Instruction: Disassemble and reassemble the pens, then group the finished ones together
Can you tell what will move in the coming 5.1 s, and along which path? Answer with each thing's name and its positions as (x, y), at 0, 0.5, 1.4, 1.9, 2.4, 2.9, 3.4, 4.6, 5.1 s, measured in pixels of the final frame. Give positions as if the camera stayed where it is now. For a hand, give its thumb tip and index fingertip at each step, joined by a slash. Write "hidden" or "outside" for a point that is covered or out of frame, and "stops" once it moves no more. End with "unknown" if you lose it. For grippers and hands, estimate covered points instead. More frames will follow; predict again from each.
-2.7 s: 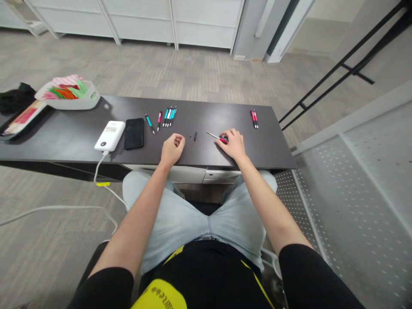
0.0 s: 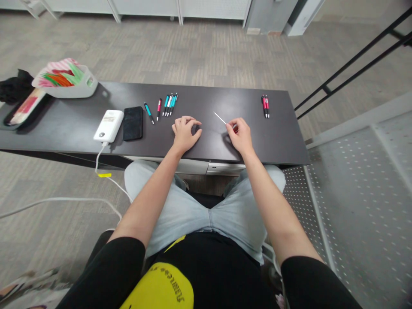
pink pen barrel: (234, 128) (234, 128) (229, 132) (235, 125) (232, 124) (228, 128) (230, 125) (209, 120) (222, 116)
white ink refill: (221, 118) (221, 119) (211, 130) (204, 129) stops
left hand: (198, 131)/(200, 127) (197, 132)/(201, 128) (203, 132)/(204, 129) (195, 133)/(195, 137) (201, 135)/(198, 141) (202, 134)/(199, 141) (200, 131)/(195, 139) (190, 124)/(185, 134) (190, 124)/(185, 133)
right hand: (225, 124)/(230, 129) (226, 125)/(230, 128) (215, 131)/(221, 135) (223, 122)/(229, 123) (224, 122)/(225, 123) (219, 124)/(225, 126) (224, 126)/(226, 125) (210, 125)/(206, 125) (222, 120)/(225, 117)

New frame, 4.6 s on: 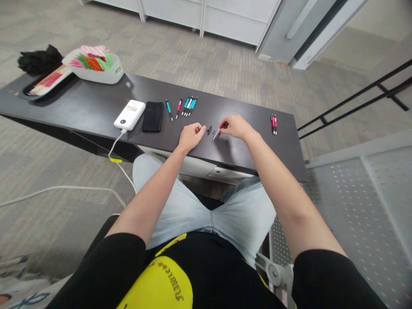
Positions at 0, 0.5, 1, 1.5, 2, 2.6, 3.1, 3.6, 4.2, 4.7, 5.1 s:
pink pen barrel: (223, 127) (236, 126) (227, 137) (222, 134) (222, 134) (222, 134) (226, 139) (227, 140) (226, 138) (229, 136) (221, 135)
left hand: (205, 127)/(199, 135) (205, 127)/(200, 135) (204, 128)/(199, 135) (204, 128)/(198, 135) (203, 129)/(200, 132) (201, 132)/(204, 129) (200, 131)/(201, 125) (213, 135)/(215, 130) (209, 131)/(211, 131) (210, 131)/(212, 130) (214, 133)/(211, 132)
right hand: (223, 131)/(219, 131) (235, 129)/(238, 127) (228, 138)/(227, 138) (234, 135)/(233, 133) (232, 137)/(229, 137) (229, 139)/(222, 131) (228, 139)/(222, 136) (227, 142)/(226, 140) (226, 138)/(223, 138) (226, 136)/(224, 139) (218, 136)/(215, 135)

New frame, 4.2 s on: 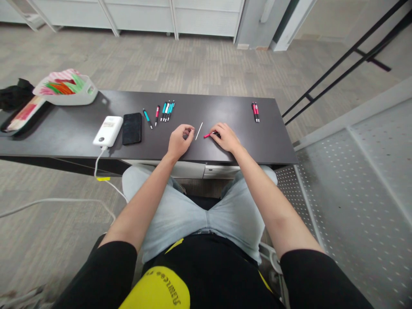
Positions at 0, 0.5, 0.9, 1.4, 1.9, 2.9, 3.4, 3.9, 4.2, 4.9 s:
pink pen barrel: (210, 135) (212, 132) (204, 133) (204, 134) (204, 134) (217, 125) (219, 124) (210, 128) (206, 131) (204, 133)
white ink refill: (199, 131) (199, 131) (199, 131) (199, 131) (199, 131) (212, 148) (209, 143) (194, 128) (194, 132) (195, 128)
left hand: (191, 132)/(193, 131) (193, 132)/(194, 130) (196, 133)/(193, 132) (195, 134)/(193, 134) (196, 134)/(195, 132) (201, 142)/(202, 138) (203, 143)/(200, 144) (186, 131)/(183, 132) (188, 134)/(187, 135) (197, 126)/(187, 121)
right hand: (210, 135)/(208, 136) (209, 133)/(209, 136) (201, 135)/(199, 135) (201, 136)/(199, 137) (199, 136)/(198, 135) (213, 122)/(216, 120) (214, 120)/(218, 120) (206, 129)/(204, 128) (202, 132)/(199, 132) (197, 133)/(197, 134)

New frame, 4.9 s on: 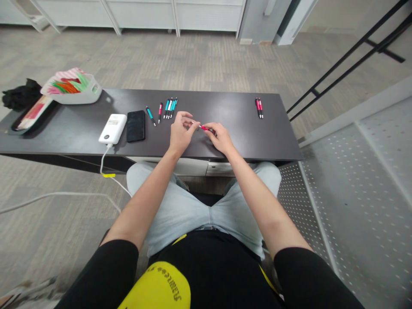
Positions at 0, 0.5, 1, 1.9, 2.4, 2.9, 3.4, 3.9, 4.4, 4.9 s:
white ink refill: (198, 125) (200, 121) (212, 111) (209, 113) (199, 121) (199, 121) (201, 123) (202, 118) stops
black pen grip section: (195, 126) (195, 126) (195, 126) (195, 126) (195, 126) (195, 126) (195, 126) (195, 126) (195, 126) (186, 123)
left hand: (200, 123)/(190, 118) (207, 120)/(196, 123) (197, 132)/(196, 128) (200, 120)/(193, 118) (197, 111)/(188, 111) (194, 111)/(185, 111) (203, 118)/(194, 117) (195, 132)/(191, 125) (198, 134)/(195, 128) (193, 129)/(185, 124)
right hand: (200, 130)/(200, 131) (199, 132)/(200, 131) (207, 122)/(209, 120) (205, 124)/(209, 123) (201, 131)/(202, 130) (201, 131)/(202, 129) (200, 131)/(202, 129) (202, 129)/(204, 126) stops

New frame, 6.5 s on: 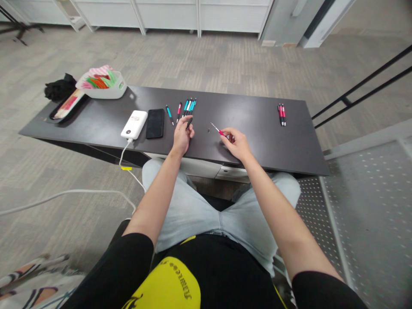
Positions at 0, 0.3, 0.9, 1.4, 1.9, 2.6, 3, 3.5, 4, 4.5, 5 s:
white ink refill: (215, 127) (222, 123) (216, 127) (212, 130) (212, 130) hidden hidden hidden hidden hidden hidden
black pen grip section: (189, 122) (186, 121) (199, 121) (203, 125) (201, 124) (212, 132) stops
left hand: (187, 116)/(189, 118) (185, 114)/(185, 116) (199, 112)/(194, 119) (202, 118)/(195, 122) (199, 118)/(194, 121) (214, 127)/(204, 127) (215, 129)/(204, 129) stops

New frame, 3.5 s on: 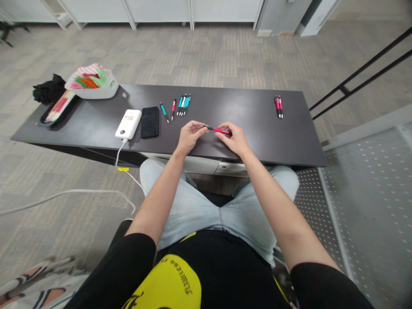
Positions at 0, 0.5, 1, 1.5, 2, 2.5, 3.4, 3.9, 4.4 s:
black pen grip section: (210, 128) (210, 128) (210, 129) (210, 129) (211, 129) (213, 126) (210, 127) (216, 120) (210, 125)
left hand: (211, 128)/(201, 127) (212, 128)/(201, 127) (212, 127)/(200, 127) (213, 127)/(201, 127) (213, 128)/(202, 128) (214, 119)/(205, 124) (216, 125)/(207, 127) (205, 132)/(204, 124) (201, 117)/(195, 121)
right hand: (213, 133)/(216, 132) (215, 129)/(217, 136) (212, 133)/(216, 133) (211, 132)/(217, 136) (211, 133)/(217, 136) (213, 130)/(219, 132) (212, 132)/(216, 137) (216, 123)/(222, 130) (214, 130)/(219, 131)

